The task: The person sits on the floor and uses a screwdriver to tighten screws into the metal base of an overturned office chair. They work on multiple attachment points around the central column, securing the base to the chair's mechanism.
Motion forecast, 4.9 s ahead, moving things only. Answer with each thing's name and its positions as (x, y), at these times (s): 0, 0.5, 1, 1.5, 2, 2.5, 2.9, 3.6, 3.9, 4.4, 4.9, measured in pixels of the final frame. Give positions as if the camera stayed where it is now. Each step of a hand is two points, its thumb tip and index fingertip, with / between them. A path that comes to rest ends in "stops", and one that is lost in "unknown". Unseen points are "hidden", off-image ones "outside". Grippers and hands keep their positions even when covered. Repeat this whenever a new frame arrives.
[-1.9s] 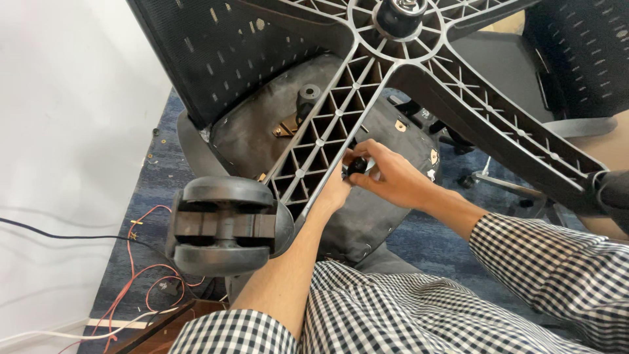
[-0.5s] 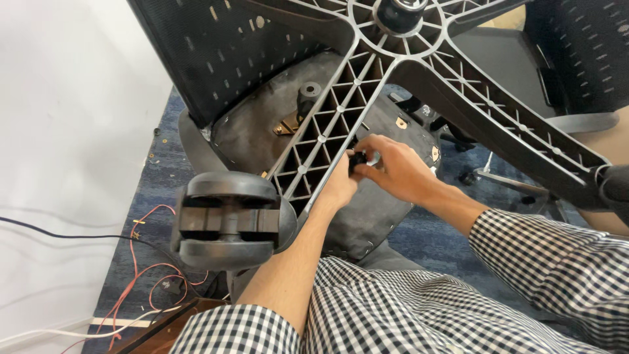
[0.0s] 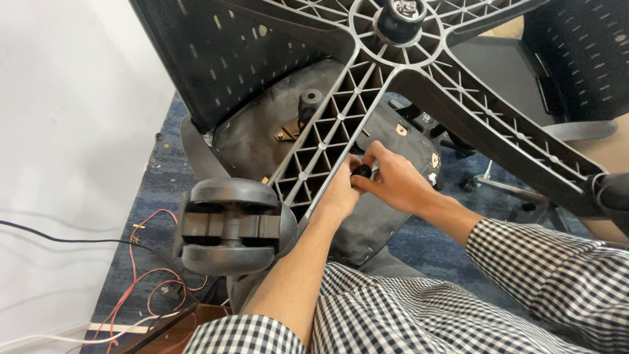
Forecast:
black-handled screwdriver: (362, 172) (362, 168) (352, 165) (354, 168) (362, 180) (383, 168) (378, 177) (374, 195) (379, 200) (387, 199) (393, 192)
metal screw: hidden hidden hidden hidden hidden (322, 205) (322, 205) (326, 212) (327, 215) (330, 220) (372, 196)
left hand: (363, 185)/(361, 163) (362, 162)/(363, 154) (362, 172)/(362, 153) (358, 180)/(351, 149) (332, 201)/(326, 179) (281, 225)/(277, 208) (268, 226)/(265, 210) (307, 216)/(309, 195) (306, 204)/(312, 197) (333, 227)/(331, 218) (369, 193)/(370, 192)
right hand: (356, 181)/(370, 163) (358, 180)/(354, 160) (356, 176)/(353, 154) (351, 180)/(350, 161) (361, 193)/(360, 171) (386, 172)/(394, 153) (382, 180)/(389, 161) (384, 189)/(384, 172) (386, 193)/(383, 175) (381, 199)/(380, 187) (375, 199)/(375, 191)

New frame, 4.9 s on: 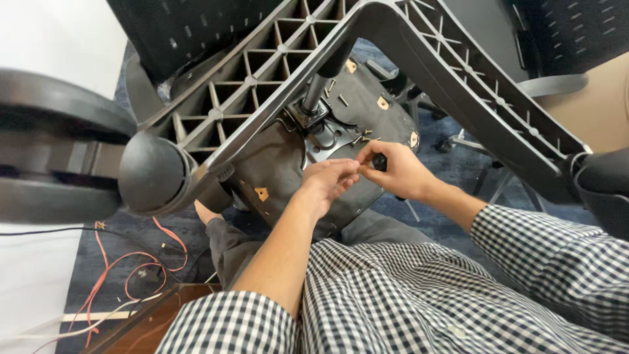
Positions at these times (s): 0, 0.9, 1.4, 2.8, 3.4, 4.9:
black-handled screwdriver: (379, 163) (381, 178) (379, 173) (358, 158) (365, 146) (336, 134)
black office chair: (307, 106) (309, 103) (298, 101) (270, 118) stops
metal screw: (358, 169) (359, 187) (360, 178) (306, 159) stops
left hand: (355, 166)/(356, 165) (293, 214)/(261, 220) (245, 207)/(221, 199) (312, 171)/(307, 164) (300, 163)/(297, 160) (289, 152)/(299, 158)
right hand: (362, 171)/(361, 163) (371, 188)/(361, 177) (372, 183)/(358, 168) (352, 173)/(348, 154) (358, 141)/(368, 126) (331, 132)/(344, 115)

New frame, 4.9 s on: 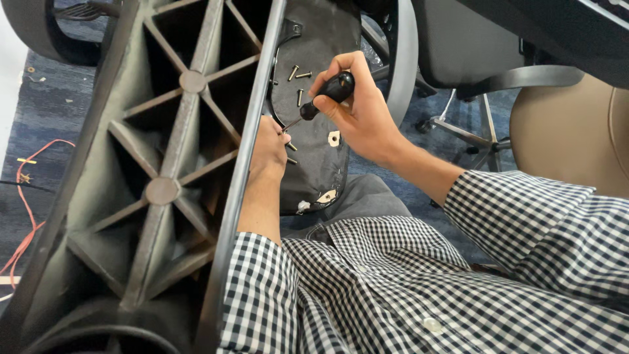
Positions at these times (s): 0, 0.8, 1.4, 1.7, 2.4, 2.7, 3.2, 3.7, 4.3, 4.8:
black-handled screwdriver: (320, 101) (332, 105) (325, 111) (310, 114) (324, 125) (320, 122) (314, 113) (323, 124) (322, 123) (321, 120)
metal screw: (283, 131) (283, 135) hidden hidden hidden hidden hidden (273, 177) stops
left hand: (268, 122)/(279, 130) (285, 143)/(281, 127) (292, 122)/(304, 93) (317, 137)/(315, 105) (319, 145)/(318, 113) (315, 140)/(320, 104) (311, 134)/(308, 100) (271, 190)/(261, 168) (279, 226)/(285, 195) (265, 172)/(247, 170)
right hand: (314, 99)/(330, 79) (330, 101)/(346, 80) (323, 115)/(329, 85) (305, 111)/(318, 94) (315, 121)/(349, 118) (319, 138)/(311, 112) (316, 131)/(313, 99) (322, 132)/(329, 98) (327, 132)/(328, 111) (326, 129)/(328, 107)

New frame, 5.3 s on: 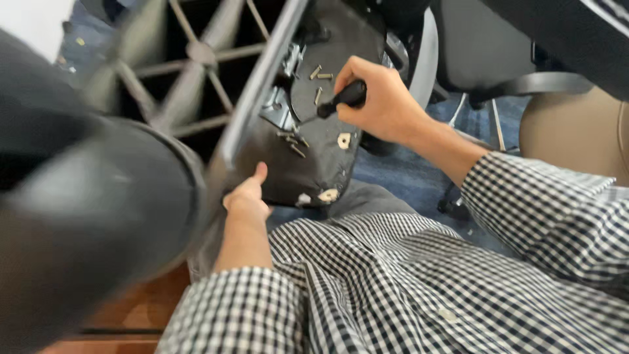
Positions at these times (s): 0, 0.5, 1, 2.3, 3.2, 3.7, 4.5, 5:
black-handled screwdriver: (336, 103) (328, 113) (338, 111) (334, 116) (338, 134) (329, 125) (332, 111) (327, 104)
black office chair: (268, 61) (265, 81) (274, 86) stops
left hand: (263, 166)/(240, 200) (256, 189)/(235, 199) (296, 121)/(305, 100) (327, 145)/(326, 112) (314, 143)/(328, 121) (317, 149)/(318, 122) (320, 137)/(323, 105) (311, 135)/(315, 101)
right hand: (341, 109)/(343, 89) (335, 119)/(334, 101) (334, 107)/(362, 91) (320, 123)/(347, 112) (340, 144)/(348, 122) (325, 145)/(327, 123) (324, 121)/(333, 102) (319, 120)/(349, 103)

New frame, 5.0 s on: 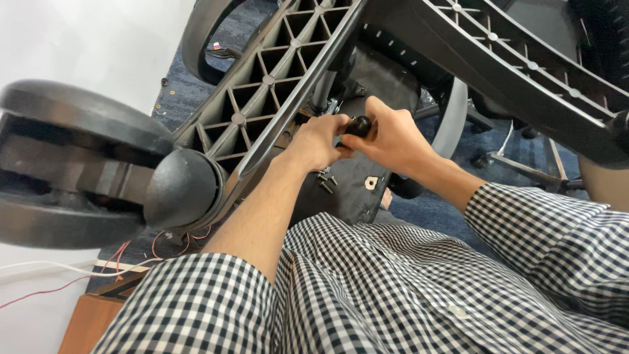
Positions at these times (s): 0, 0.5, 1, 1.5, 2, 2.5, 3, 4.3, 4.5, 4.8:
black-handled screwdriver: (356, 128) (362, 134) (362, 139) (359, 142) (356, 146) (354, 142) (352, 134) (356, 127) stops
left hand: (341, 155)/(346, 126) (352, 159)/(353, 133) (343, 157)/(355, 133) (341, 156)/(354, 135) (347, 161)/(350, 136) (352, 161)/(346, 135) (350, 152)/(347, 121) (356, 149)/(351, 118) stops
right hand: (348, 142)/(375, 128) (348, 135)/(378, 130) (351, 148)/(368, 131) (361, 154)/(361, 134) (355, 159)/(352, 137) (352, 156)/(349, 132) (348, 147)/(356, 123) (355, 142)/(359, 118) (359, 137)/(355, 110) (353, 139)/(355, 111)

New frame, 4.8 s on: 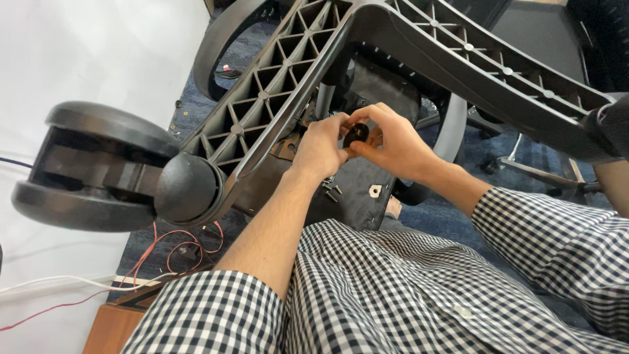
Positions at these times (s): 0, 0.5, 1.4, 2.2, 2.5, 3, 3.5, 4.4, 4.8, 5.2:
right hand: (352, 148)/(352, 121) (357, 143)/(352, 120) (355, 145)/(356, 121) (360, 138)/(353, 114) (359, 139)/(351, 116) (360, 141)/(355, 118) (346, 159)/(363, 135) (353, 156)/(345, 132) (354, 158)/(347, 131) (350, 159)/(348, 125)

